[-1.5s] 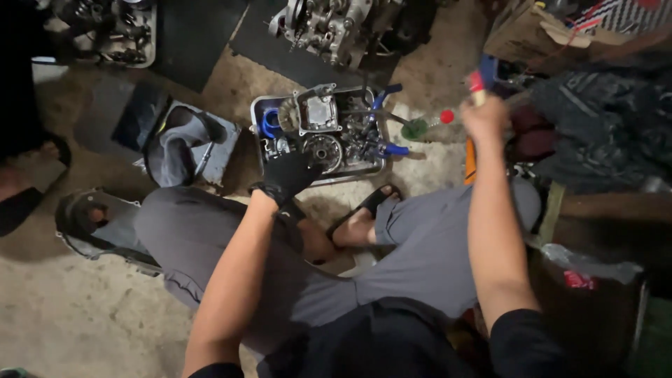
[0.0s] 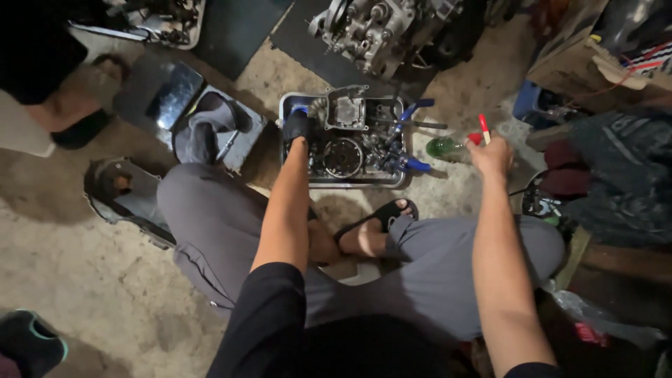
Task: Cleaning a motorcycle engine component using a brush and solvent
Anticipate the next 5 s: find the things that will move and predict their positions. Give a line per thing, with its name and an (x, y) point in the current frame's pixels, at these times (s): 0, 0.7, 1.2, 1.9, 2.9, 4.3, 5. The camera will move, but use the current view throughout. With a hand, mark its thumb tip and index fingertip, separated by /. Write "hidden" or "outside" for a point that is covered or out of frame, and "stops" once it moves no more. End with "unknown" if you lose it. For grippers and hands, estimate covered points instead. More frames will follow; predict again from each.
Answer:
wooden brush with red-tipped handle: (486, 134) (470, 150) (515, 141) (481, 135) (409, 147) (488, 129) (426, 121)
clear plastic solvent bottle with red cap: (452, 147) (450, 137) (487, 127) (438, 138) (403, 185) (456, 140) (456, 140)
round finned metal pulley plate: (318, 110) (305, 88) (333, 95) (373, 113) (376, 123) (340, 89) (361, 112)
left hand: (314, 115)/(309, 116) (300, 78)/(291, 90) (307, 103)/(310, 103) (344, 115)/(344, 108) (352, 120)/(348, 113) (305, 94)/(306, 88) (337, 115)/(333, 103)
right hand: (466, 140)/(488, 131) (450, 125)/(469, 135) (502, 112)/(531, 130) (446, 116)/(469, 110) (379, 160)/(403, 170) (466, 120)/(489, 130) (433, 123)/(428, 112)

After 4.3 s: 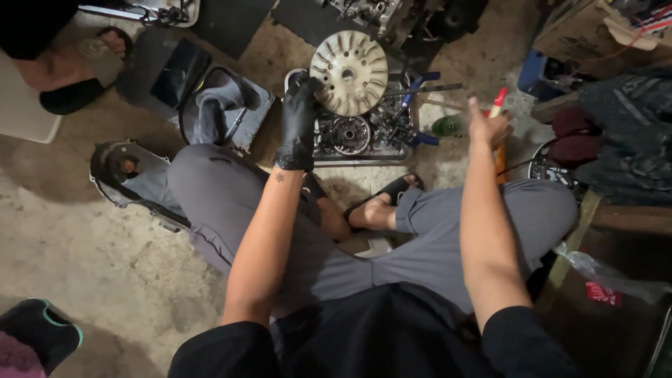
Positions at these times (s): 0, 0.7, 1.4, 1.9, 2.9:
wooden brush with red-tipped handle: (495, 111) (441, 103) (414, 121) (413, 127) (423, 114)
round finned metal pulley plate: (349, 73) (369, 97) (378, 99) (384, 106) (379, 102)
left hand: (314, 79)/(314, 74) (345, 101)/(340, 89) (356, 101)/(351, 87) (366, 108)/(365, 94) (356, 98)/(355, 84)
right hand: (472, 103)/(496, 112) (448, 104)/(443, 93) (415, 119)/(406, 111) (410, 123)/(403, 116) (421, 124)/(411, 112)

